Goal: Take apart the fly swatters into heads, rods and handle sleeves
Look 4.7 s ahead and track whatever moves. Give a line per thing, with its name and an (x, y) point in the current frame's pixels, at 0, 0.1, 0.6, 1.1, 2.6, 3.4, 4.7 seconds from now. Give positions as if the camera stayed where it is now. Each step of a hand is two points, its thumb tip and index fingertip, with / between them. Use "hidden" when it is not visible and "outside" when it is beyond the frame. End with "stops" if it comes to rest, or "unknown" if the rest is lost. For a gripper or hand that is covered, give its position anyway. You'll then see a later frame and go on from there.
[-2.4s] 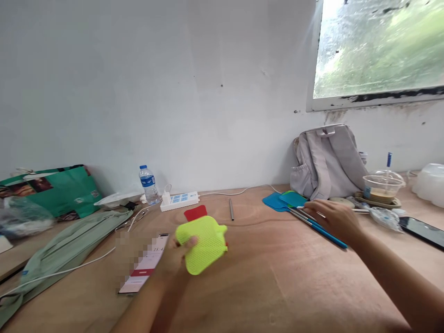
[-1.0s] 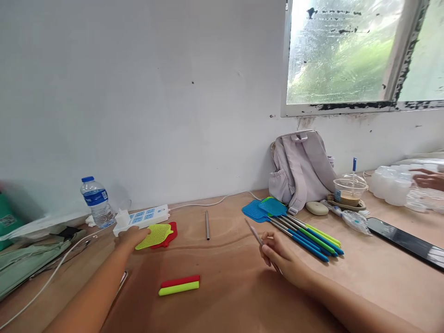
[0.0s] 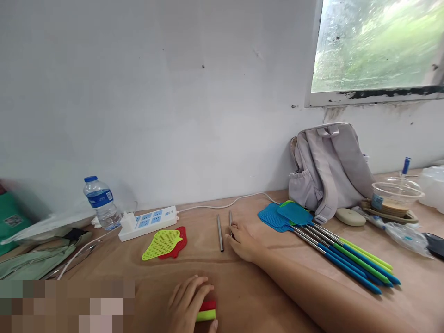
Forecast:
steel rod: (230, 227) (230, 226) (224, 229) (223, 229) (223, 240) stops
blue swatter head: (295, 214) (295, 214) (295, 214) (295, 214) (293, 212) (270, 191) (354, 221)
steel rod: hidden hidden hidden hidden hidden (305, 241) (330, 291)
left hand: (210, 317)/(215, 291) (208, 317)/(215, 290) (208, 314)/(214, 295) (212, 311)/(216, 302) (203, 305)/(207, 305) outside/(249, 330) outside
right hand: (227, 234)/(226, 229) (226, 238)/(224, 229) (223, 256)/(216, 246) (220, 252)/(215, 250) (339, 242)/(335, 240) (317, 260)/(311, 260) (338, 236)/(347, 262)

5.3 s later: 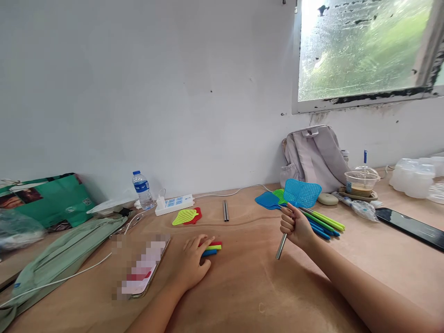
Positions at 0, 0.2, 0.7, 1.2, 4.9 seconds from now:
blue swatter head: (302, 193) (299, 194) (296, 195) (292, 196) (196, 206)
steel rod: (284, 238) (283, 239) (281, 242) (281, 244) (232, 195)
left hand: (202, 261)/(216, 240) (206, 258)/(219, 238) (215, 253)/(225, 237) (220, 247)/(224, 242) (194, 203)/(184, 212)
right hand: (288, 203)/(294, 218) (285, 205)/(292, 220) (282, 207)/(289, 221) (280, 208)/(287, 222) (229, 200)/(237, 205)

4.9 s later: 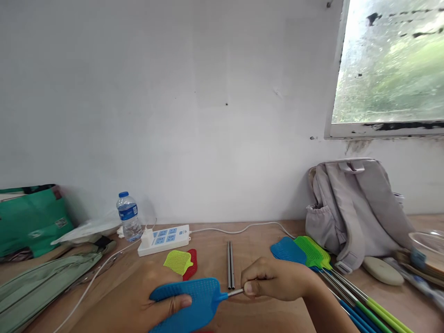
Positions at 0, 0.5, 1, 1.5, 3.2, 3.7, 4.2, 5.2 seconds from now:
blue swatter head: (187, 303) (167, 270) (155, 250) (166, 260) (181, 277) (178, 278) (175, 279) (175, 279)
steel rod: (253, 289) (262, 264) (274, 237) (258, 255) (236, 264) (242, 272) stops
blue swatter head: (287, 251) (287, 251) (287, 251) (287, 251) (287, 251) (287, 251) (287, 251) (310, 220)
steel rod: hidden hidden hidden hidden hidden hidden (328, 294) (336, 278)
right hand: (246, 294)/(259, 304) (261, 271)/(275, 274) (297, 216)/(286, 242) (256, 229)/(260, 239) (234, 274)/(231, 263) (247, 304)/(237, 278) (348, 319)/(335, 308) (349, 307)/(349, 324)

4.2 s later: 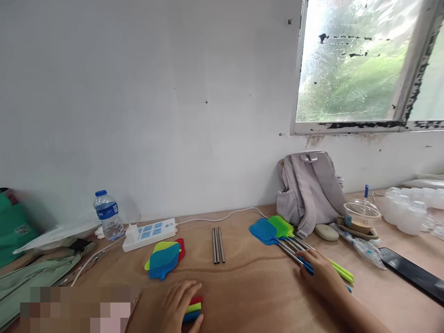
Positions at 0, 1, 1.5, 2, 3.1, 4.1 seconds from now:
blue swatter head: (263, 231) (277, 200) (222, 221) (197, 213) (64, 199) (130, 195)
steel rod: (289, 253) (293, 239) (243, 267) (224, 256) (138, 260) (165, 255)
blue handle sleeve: (312, 272) hidden hidden (247, 281) (222, 287) (216, 288)
left hand: (194, 312)/(203, 290) (190, 304)/(197, 277) (233, 236)/(240, 249) (209, 219)/(213, 236) (94, 222)/(99, 232) (145, 214)/(150, 223)
right hand: (301, 266)/(294, 262) (300, 255)/(300, 267) (249, 281)/(247, 296) (240, 270)/(241, 287) (237, 288)/(237, 286) (234, 291)/(232, 291)

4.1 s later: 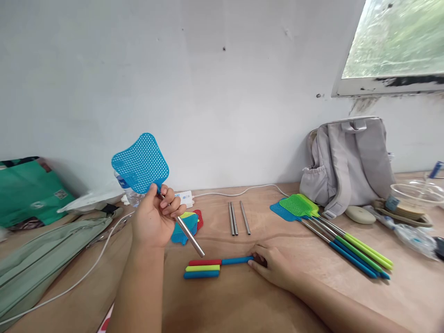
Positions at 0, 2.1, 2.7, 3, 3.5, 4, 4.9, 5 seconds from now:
blue swatter head: (141, 164) (274, 219) (286, 211) (275, 216) (210, 220) (188, 225) stops
steel rod: (184, 228) hidden hidden hidden (177, 227) (160, 219) (261, 207) (258, 209)
right hand: (252, 262)/(250, 261) (270, 229)/(277, 248) (280, 218)/(285, 232) (270, 225)/(276, 233) (213, 228)/(216, 223) (206, 222)/(203, 223) (256, 222)/(258, 225) (254, 223)/(253, 227)

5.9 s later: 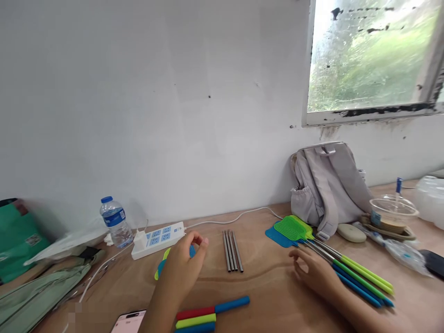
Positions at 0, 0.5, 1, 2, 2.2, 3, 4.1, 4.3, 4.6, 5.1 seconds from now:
blue swatter head: (277, 237) (274, 234) (285, 197) (306, 181) (286, 189) (269, 202) (235, 214) (227, 223) (180, 219) (180, 240)
steel rod: (309, 255) (307, 253) (262, 232) (300, 240) (288, 248) (277, 258) (275, 269) (278, 278) (269, 297) (260, 253)
blue handle sleeve: (359, 290) (301, 276) (244, 263) outside (259, 326) (240, 312) stops
left hand: (208, 239)/(205, 247) (209, 240)/(206, 249) (252, 261)/(251, 256) outside/(268, 332) outside/(266, 322) (234, 321)/(245, 309) (239, 272)/(234, 257) (238, 228)/(237, 226) (189, 221)/(184, 218) unknown
right hand: (298, 264)/(290, 260) (314, 260)/(319, 267) (254, 241)/(255, 243) (295, 207)/(303, 216) (279, 218)/(288, 226) (267, 231)/(274, 237) (253, 237)/(256, 249) (249, 244)/(255, 257) (244, 262)/(250, 282) (257, 248)/(253, 235)

